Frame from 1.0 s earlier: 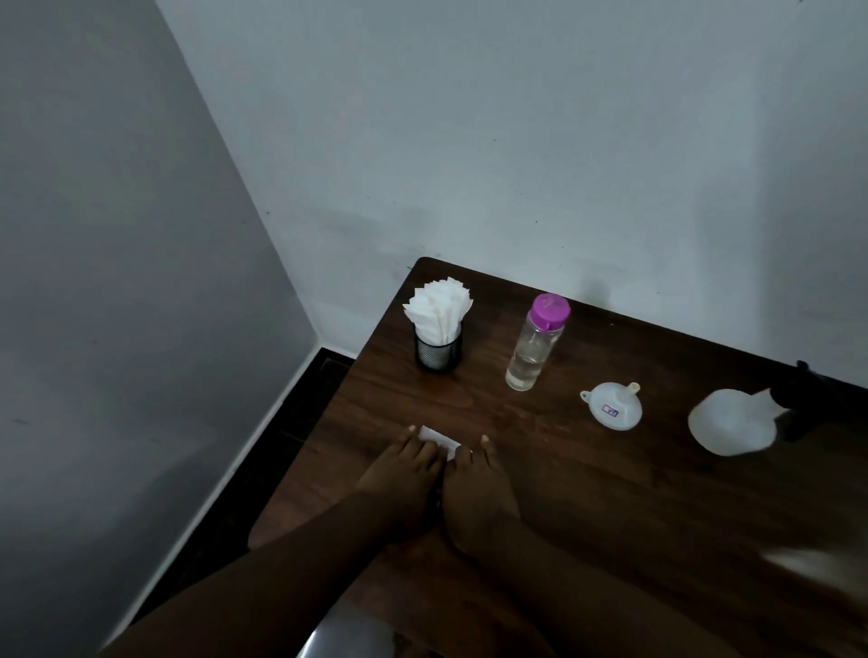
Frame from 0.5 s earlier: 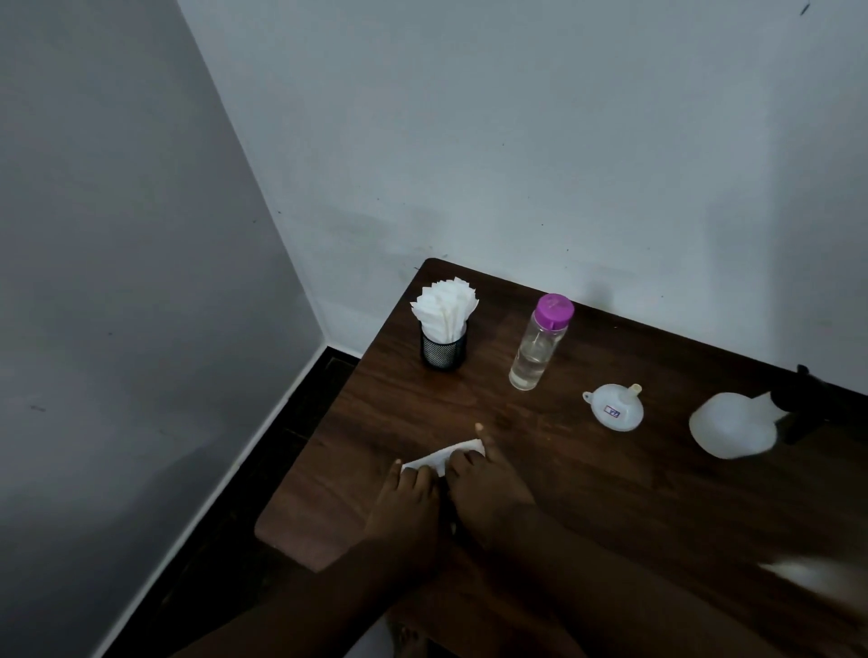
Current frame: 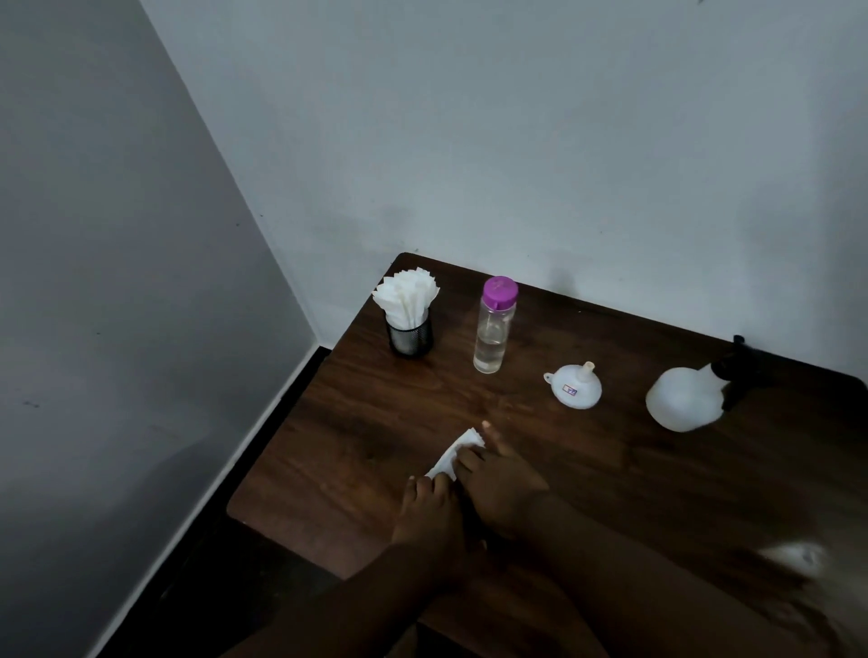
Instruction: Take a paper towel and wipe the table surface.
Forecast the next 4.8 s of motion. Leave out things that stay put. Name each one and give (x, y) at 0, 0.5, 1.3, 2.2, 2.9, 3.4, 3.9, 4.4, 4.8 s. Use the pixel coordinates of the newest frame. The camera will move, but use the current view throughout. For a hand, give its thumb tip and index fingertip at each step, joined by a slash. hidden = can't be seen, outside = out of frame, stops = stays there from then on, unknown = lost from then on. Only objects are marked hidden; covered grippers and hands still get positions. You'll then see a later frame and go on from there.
folded white paper towel: (454, 454) (548, 483) (735, 540) (710, 584) (515, 504) (405, 474) (429, 496) (513, 537) (617, 563)
left hand: (488, 535)/(460, 480) (599, 582)/(565, 510) outside/(748, 573) outside/(698, 579) (485, 555)/(511, 496) (381, 552)/(385, 498) (421, 576)/(404, 543) (558, 642)/(520, 564) outside/(636, 602)
right hand: (466, 495)/(457, 461) (563, 524)/(544, 485) (758, 600)/(741, 566) (705, 646)/(709, 601) (479, 559)/(493, 528) (394, 525)/(406, 488) (432, 534)/(439, 509) (532, 566)/(523, 541) (638, 602)/(618, 567)

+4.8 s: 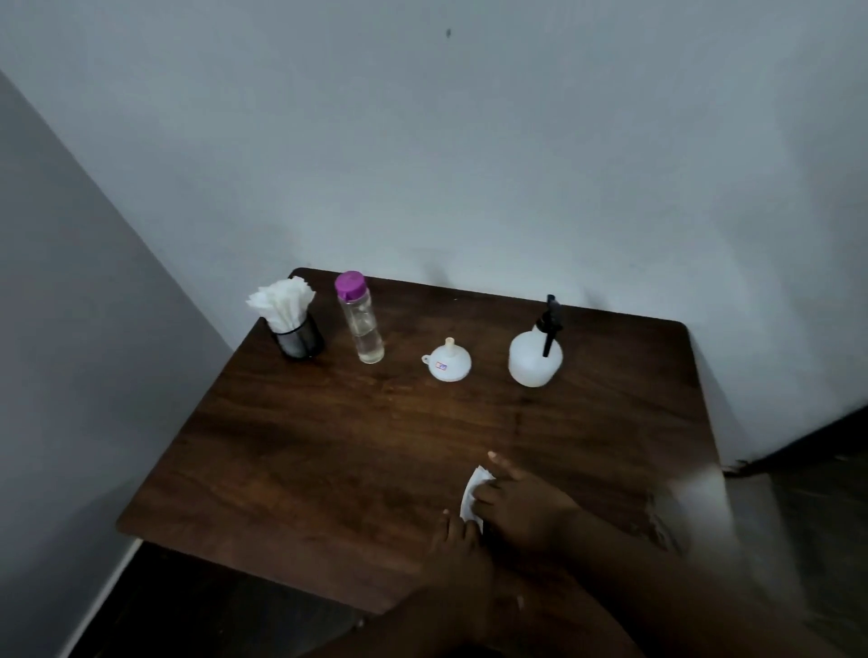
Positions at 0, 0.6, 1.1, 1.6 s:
folded white paper towel: (475, 495) (620, 521) (646, 586) (680, 651)
left hand: (519, 588)/(492, 525) (677, 637)/(624, 562) outside/(649, 584) outside/(700, 657)
right hand: (491, 523)/(481, 501) (655, 563)/(653, 563) (678, 618)/(659, 599) outside/(686, 641)

